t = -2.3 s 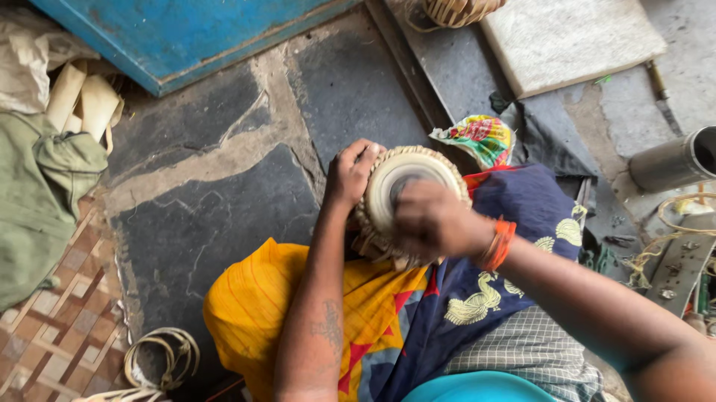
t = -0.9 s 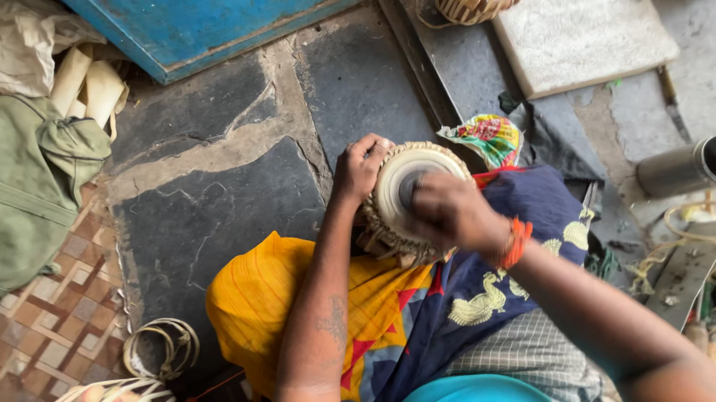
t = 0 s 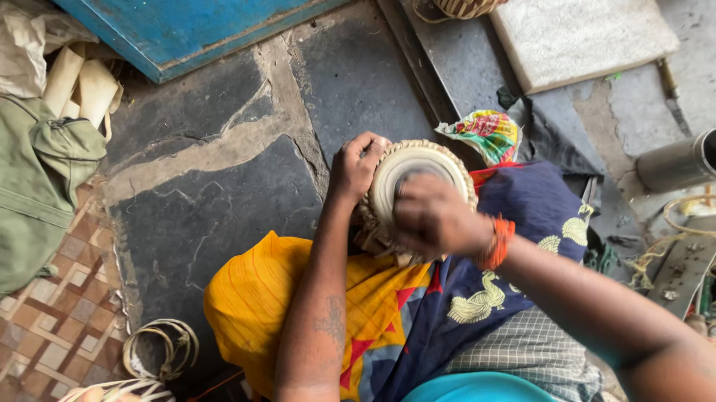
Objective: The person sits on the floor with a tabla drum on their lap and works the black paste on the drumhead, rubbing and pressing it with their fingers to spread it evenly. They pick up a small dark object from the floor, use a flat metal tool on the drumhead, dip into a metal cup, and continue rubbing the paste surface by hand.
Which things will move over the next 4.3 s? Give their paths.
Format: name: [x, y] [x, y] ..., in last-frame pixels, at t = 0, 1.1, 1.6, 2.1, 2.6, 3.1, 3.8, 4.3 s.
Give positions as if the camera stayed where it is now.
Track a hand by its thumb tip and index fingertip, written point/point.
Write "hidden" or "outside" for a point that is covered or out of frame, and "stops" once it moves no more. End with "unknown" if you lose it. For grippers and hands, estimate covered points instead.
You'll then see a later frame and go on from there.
small tabla drum with braided rim: [418, 193] [410, 203] [411, 206] [412, 205] [412, 208] [413, 209] [420, 185] [412, 200]
right hand: [396, 235]/[415, 225] [358, 173]/[365, 160] [358, 183]/[363, 168] [361, 175]/[370, 161] [367, 178]/[379, 165] [370, 181]/[376, 166] [372, 227]/[366, 216] [370, 200]/[368, 188]

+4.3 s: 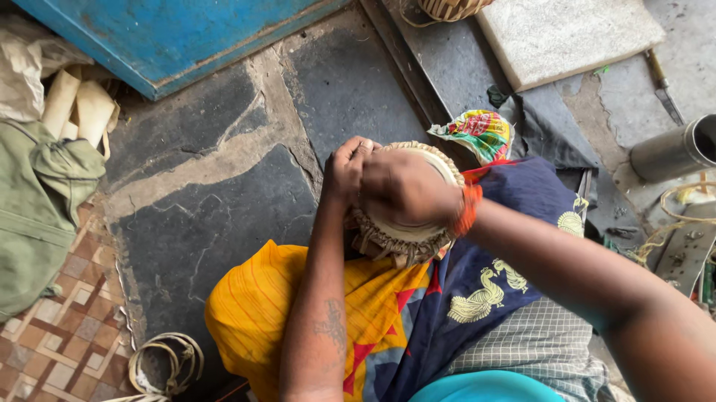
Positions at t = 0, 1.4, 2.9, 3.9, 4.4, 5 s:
small tabla drum with braided rim: [408, 207] [400, 212] [384, 189] [389, 204] [379, 186] [366, 188]
left hand: [366, 144]/[375, 149] [365, 146]/[364, 149] [398, 178]/[394, 176] [401, 144]/[390, 149] [384, 130]/[377, 133] [372, 129]/[365, 125]
right hand: [365, 208]/[363, 197] [378, 180]/[397, 174] [426, 184]/[411, 159] [395, 250]/[420, 174] [389, 242]/[410, 157] [370, 227]/[387, 142]

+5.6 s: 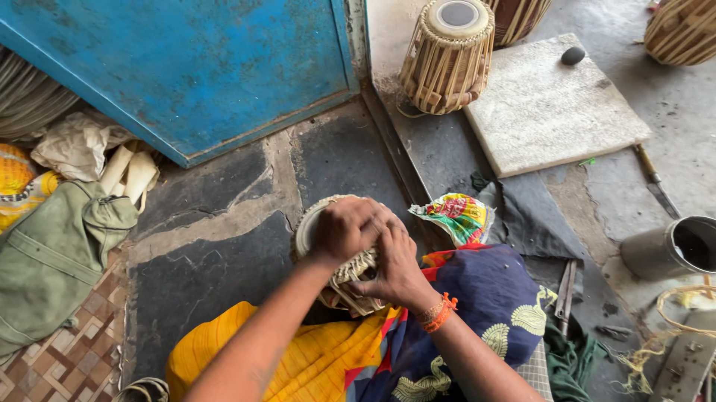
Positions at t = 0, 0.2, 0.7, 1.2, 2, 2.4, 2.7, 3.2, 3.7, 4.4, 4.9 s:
small tabla drum with braided rim: [337, 251] [341, 242] [346, 249] [350, 251] [358, 255] [367, 263] [372, 265] [372, 262] [380, 265] [410, 270] [407, 278]
smooth black polishing stone: hidden [339, 191] [345, 193] [351, 195] [295, 235] [276, 249] [272, 241] [283, 254] [295, 266] stops
left hand: [366, 201]/[361, 200] [370, 193]/[355, 196] [373, 213]/[367, 203] [382, 198]/[379, 199] [429, 265]/[417, 257] [282, 214]/[284, 224] [311, 235]/[299, 228] [301, 252]/[294, 245] [351, 243]/[347, 223] [386, 261]/[372, 228] [411, 358]/[400, 289]
right hand: [351, 288]/[375, 214] [355, 286]/[374, 214] [356, 291]/[383, 216] [364, 296]/[391, 218] [383, 319]/[407, 237] [387, 319]/[414, 235] [389, 323]/[417, 241] [392, 322]/[420, 236] [421, 269]/[425, 217] [412, 228]/[395, 228] [415, 229]/[398, 230]

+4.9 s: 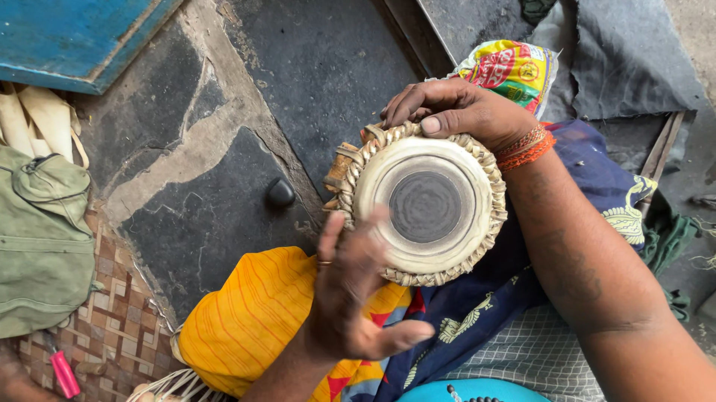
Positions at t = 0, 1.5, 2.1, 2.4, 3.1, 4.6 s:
small tabla drum with braided rim: [422, 205] [421, 204] [406, 213] [383, 219] [374, 215] [362, 205]
dark grey wrapping cloth: [621, 61] [621, 61] [621, 61] [621, 61] [614, 57] [626, 39]
left hand: [441, 323]/[413, 242] [459, 306]/[442, 221] [405, 279]/[371, 197] [411, 277]/[382, 211] [380, 308]/[305, 275] [390, 282]/[320, 225]
right hand: [424, 127]/[399, 129] [420, 128]/[397, 127] [403, 139]/[383, 139] [377, 143]/[359, 127] [574, 104]/[586, 93] [575, 103]/[641, 32]

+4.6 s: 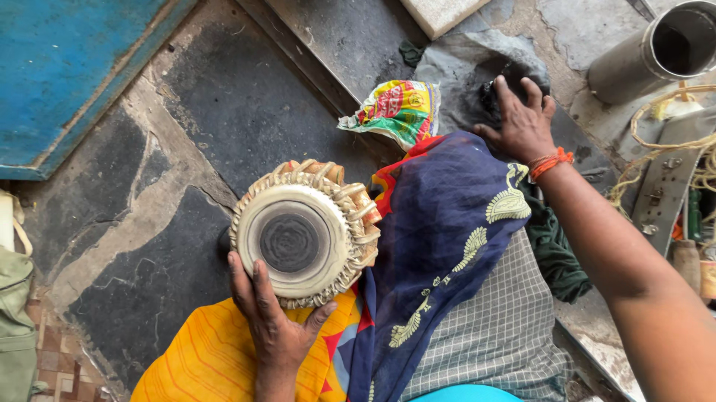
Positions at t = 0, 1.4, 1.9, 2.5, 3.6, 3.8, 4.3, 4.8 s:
small tabla drum with braided rim: [298, 238] [301, 237] [308, 238] [309, 234] [311, 204] [346, 208] [360, 209] [363, 207]
left hand: [336, 306]/[257, 262] [341, 302]/[264, 262] [347, 303]/[272, 265] [347, 299]/[281, 267] [284, 179]/[224, 134] [311, 184]/[299, 155] [318, 172]/[314, 151] [303, 164]/[312, 150]
right hand: [470, 128]/[498, 70] [480, 132]/[508, 79] [475, 127]/[508, 74] [500, 114]/[503, 66] [460, 153]/[442, 96] [391, 250]/[369, 181] [345, 314]/[307, 233] [353, 329]/[316, 237]

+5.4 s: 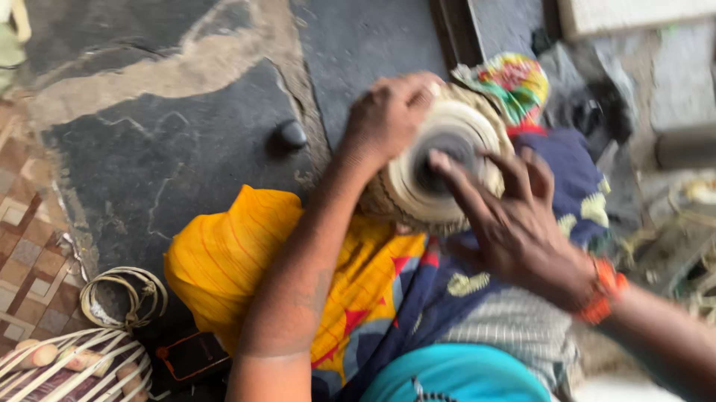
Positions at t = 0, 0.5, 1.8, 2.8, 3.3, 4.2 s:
left hand: [430, 89]/[432, 77] [433, 98]/[435, 78] [445, 85]/[453, 73] [437, 85]/[446, 75] [440, 87]/[440, 57] [431, 95]/[440, 83]
right hand: [443, 250]/[445, 159] [641, 100]/[641, 76] [447, 257]/[450, 165] [432, 264]/[444, 158] [454, 242]/[468, 160] [427, 276]/[439, 172]

